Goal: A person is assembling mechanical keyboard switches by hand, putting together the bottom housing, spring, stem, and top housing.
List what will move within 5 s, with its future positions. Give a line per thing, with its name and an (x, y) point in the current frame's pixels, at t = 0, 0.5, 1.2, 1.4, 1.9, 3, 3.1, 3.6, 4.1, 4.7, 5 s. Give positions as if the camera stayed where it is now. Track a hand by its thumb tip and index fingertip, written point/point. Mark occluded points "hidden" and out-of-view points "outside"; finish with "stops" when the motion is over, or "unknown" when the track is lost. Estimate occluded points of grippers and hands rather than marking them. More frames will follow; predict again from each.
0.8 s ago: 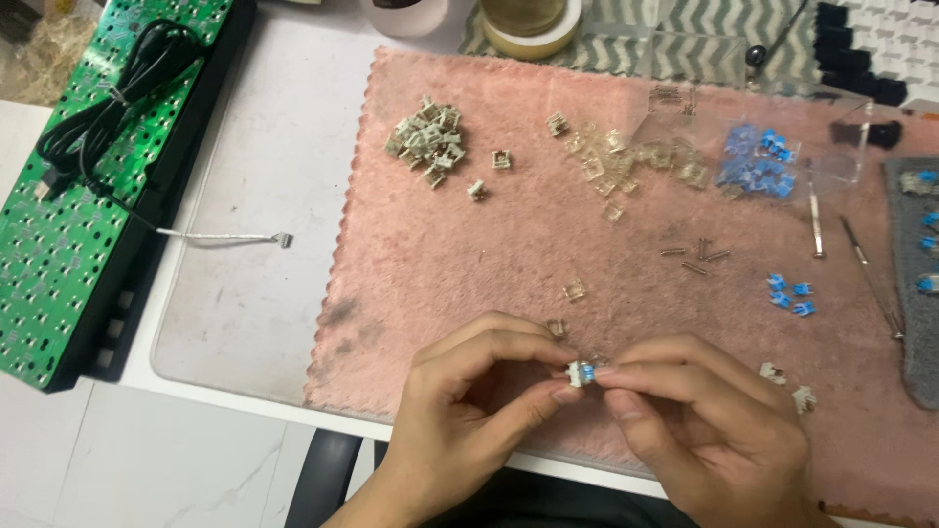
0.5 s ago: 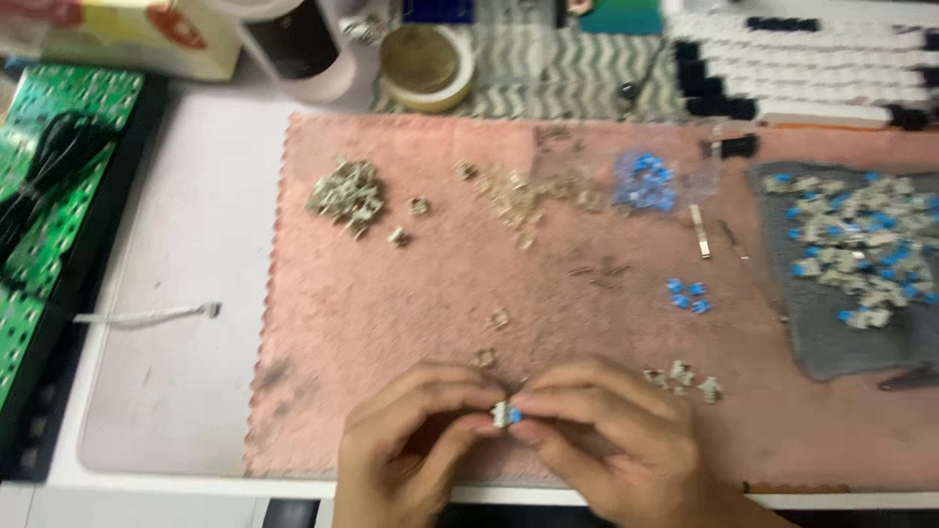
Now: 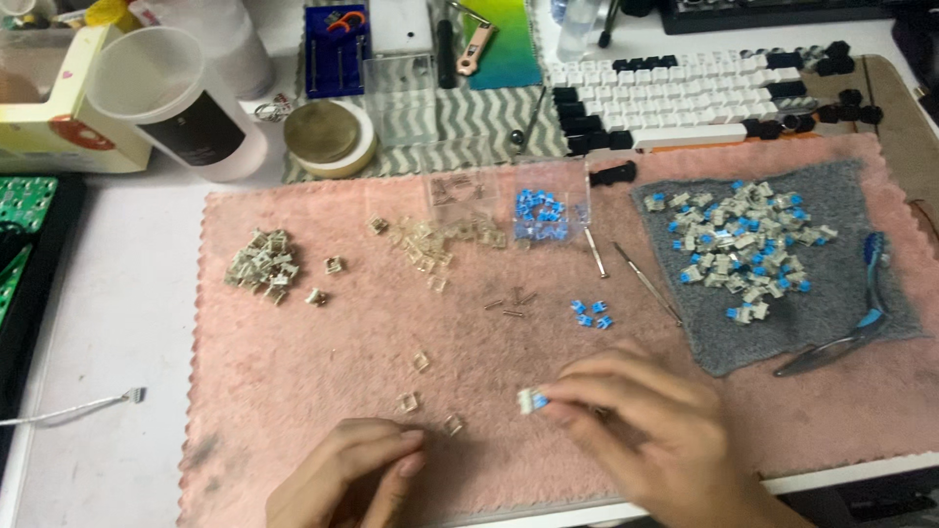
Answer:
assembled switch with blue stem: (533, 399) (768, 283) hidden hidden hidden hidden hidden hidden hidden hidden hidden
beige bottom housing: (628, 399) (628, 399) (628, 399) (628, 399) (610, 453) outside (560, 521) (567, 450) (527, 390) (504, 400) (509, 406)
clear top housing: (453, 424) (453, 424) (453, 424) (453, 424) (453, 424) (494, 411) (519, 406) (519, 405) hidden hidden hidden
left hand: (420, 458)/(420, 444) (475, 451)/(481, 448) (545, 458)/(542, 442) (576, 495)/(570, 474) (601, 517)/(606, 449) outside outside (561, 480)/(571, 440) (512, 420)/(530, 382) (504, 429)/(491, 392) (505, 431)/(498, 401)
right hand: (551, 415)/(545, 398) (783, 301)/(785, 290) (718, 344)/(701, 318) (647, 417)/(636, 376) (607, 472)/(616, 432) (500, 437)/(487, 411) (527, 432)/(517, 406) (607, 342)/(582, 330) (589, 349)/(572, 329) (580, 336)/(570, 328) (549, 335)/(530, 320)

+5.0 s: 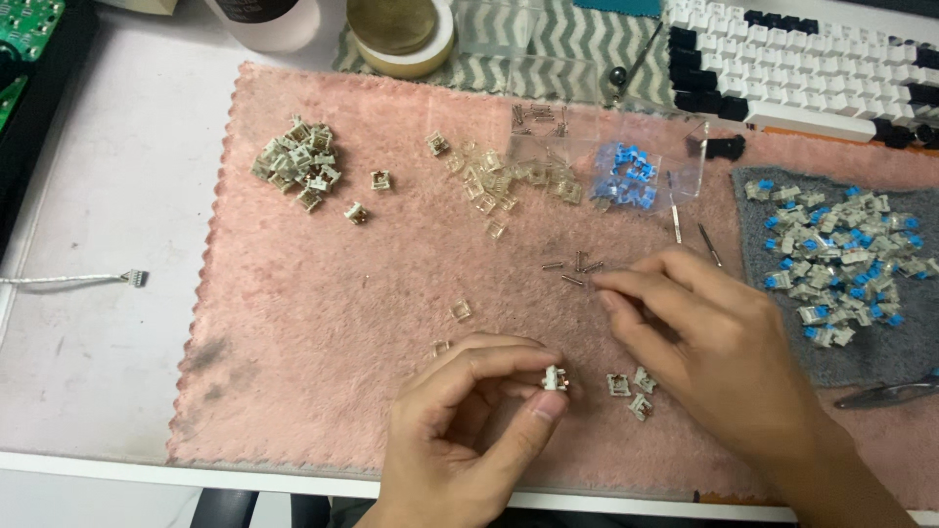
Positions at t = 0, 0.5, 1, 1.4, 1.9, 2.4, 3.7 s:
beige bottom housing: (555, 378) (542, 356) (548, 360) (552, 360) (552, 360) (554, 365) (558, 370)
small metal spring: (574, 282) (571, 318) (568, 361) (567, 361) (569, 362) (574, 365) hidden
left hand: (557, 407)/(555, 373) (539, 385)/(542, 347) (547, 382)/(551, 350) (552, 384)/(553, 349) (550, 392)/(552, 350) (556, 397)/(554, 358) (558, 397)/(554, 360)
right hand: (612, 309)/(595, 289) (587, 323)/(583, 309) (592, 404)/(587, 365) (591, 404)/(577, 362) (623, 419)/(586, 348) (598, 386)/(588, 368) (594, 380)/(584, 360)

